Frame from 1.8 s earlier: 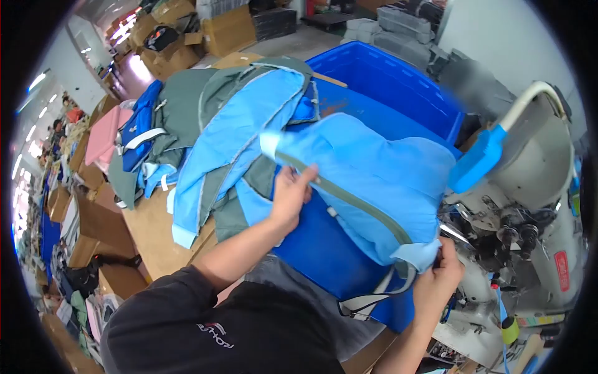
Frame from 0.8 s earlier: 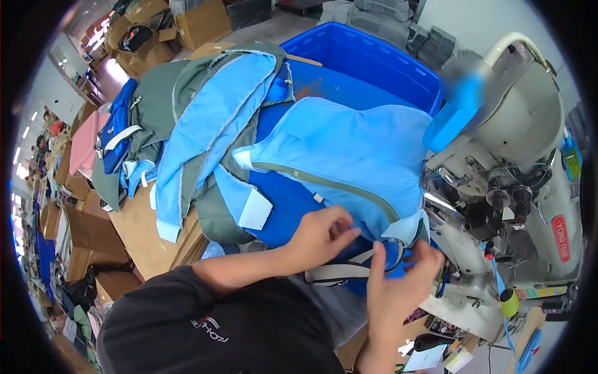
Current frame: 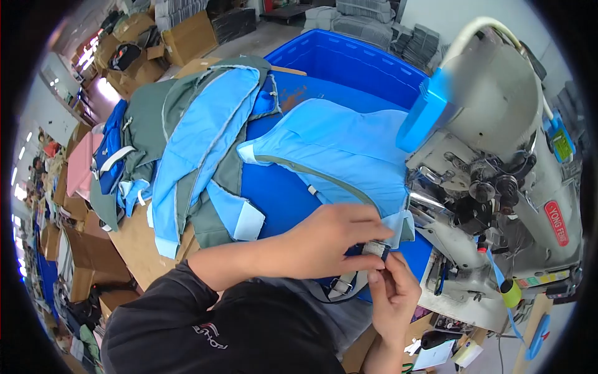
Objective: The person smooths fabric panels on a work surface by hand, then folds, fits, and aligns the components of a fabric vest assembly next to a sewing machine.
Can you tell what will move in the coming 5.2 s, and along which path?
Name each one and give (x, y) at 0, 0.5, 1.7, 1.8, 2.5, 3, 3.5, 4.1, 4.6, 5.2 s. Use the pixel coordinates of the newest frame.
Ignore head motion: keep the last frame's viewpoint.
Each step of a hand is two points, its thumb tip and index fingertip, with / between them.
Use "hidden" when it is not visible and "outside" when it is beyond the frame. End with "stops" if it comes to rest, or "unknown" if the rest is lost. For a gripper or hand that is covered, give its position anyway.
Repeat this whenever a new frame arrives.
light blue fabric vest assembly with strap: (341, 157) (349, 154) (340, 156) (339, 153) (348, 149) (345, 152) (336, 141) (335, 145) stops
left hand: (374, 261)/(390, 238) (366, 219)/(373, 196) (386, 237)/(405, 217) (387, 235)/(405, 215) (392, 198)/(397, 189) (383, 214)/(400, 199) (384, 215)/(397, 201) (376, 220)/(386, 206) (370, 227)/(388, 214) (377, 222)/(390, 219)
right hand: (370, 274)/(377, 259) (396, 230)/(403, 229) (387, 236)/(391, 217) (389, 234)/(392, 215) (395, 218)/(396, 202) (394, 219)/(396, 202) (395, 212)/(393, 209) (393, 219)/(392, 224) (396, 220)/(392, 225) (405, 218)/(393, 224)

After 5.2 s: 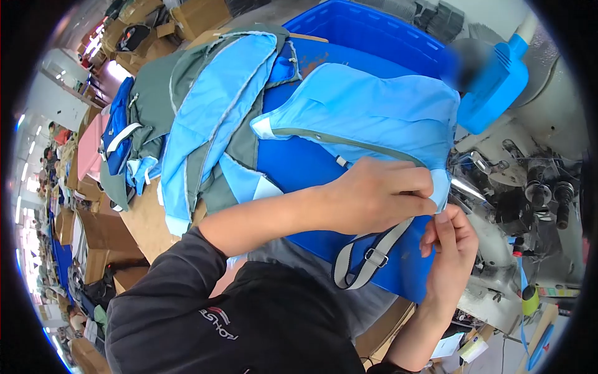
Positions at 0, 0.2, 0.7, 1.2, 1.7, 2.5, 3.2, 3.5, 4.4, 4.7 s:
light blue fabric vest assembly with strap: (369, 117) (365, 116) (369, 114) (364, 106) (358, 98) (357, 101) (355, 103) (356, 98) (306, 130) (276, 182)
left hand: (413, 210)/(429, 209) (408, 213)/(424, 211) (405, 216)/(423, 202) (413, 196)/(433, 179) (416, 187)/(430, 173) (421, 181)/(431, 169) (418, 183)/(435, 171) (418, 183)/(435, 170) (235, 88)/(256, 65) (251, 66)/(276, 39)
right hand: (445, 209)/(430, 214) (454, 203)/(436, 217) (444, 202)/(433, 217) (447, 188)/(437, 197) (471, 252)/(465, 249) unknown

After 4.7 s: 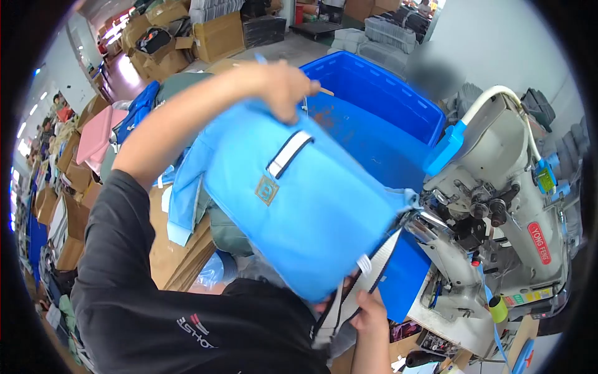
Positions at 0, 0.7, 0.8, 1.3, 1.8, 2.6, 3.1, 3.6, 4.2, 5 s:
light blue fabric vest assembly with strap: (299, 201) (269, 194) (278, 187) (303, 188) (327, 210) (329, 210) (329, 213) (331, 213) (327, 193) (320, 197)
left hand: (289, 112)/(309, 94) (266, 172)/(267, 159) (262, 158)/(264, 144) (263, 174)/(270, 156) (395, 209)/(412, 190) (399, 196)/(405, 193) (393, 207)/(401, 203) (396, 205)/(413, 202) (397, 224)/(409, 216) (393, 229)/(410, 218)
right hand: (362, 294)/(342, 269) (302, 211)/(317, 194) (297, 190)/(319, 197) (343, 273)/(358, 263) (374, 227)/(372, 232) (394, 229)/(399, 238) (399, 218)/(395, 235) (399, 211)/(396, 221) (405, 226)/(401, 228) (406, 227)/(403, 227)

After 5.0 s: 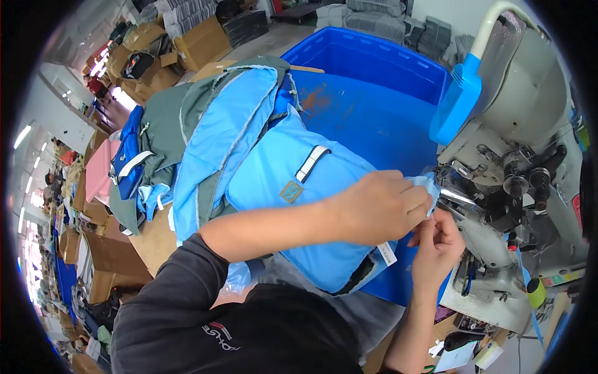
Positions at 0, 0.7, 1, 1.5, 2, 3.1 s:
left hand: (407, 218)/(427, 201) (411, 211)/(426, 199) (413, 207)/(423, 196) (413, 209)/(414, 204) (417, 207)/(417, 200) (411, 196)/(414, 185)
right hand: (424, 211)/(421, 211) (428, 206)/(424, 207) (428, 204)/(424, 207) (434, 203)/(427, 204) (437, 195)/(425, 208) (526, 278)/(519, 272)

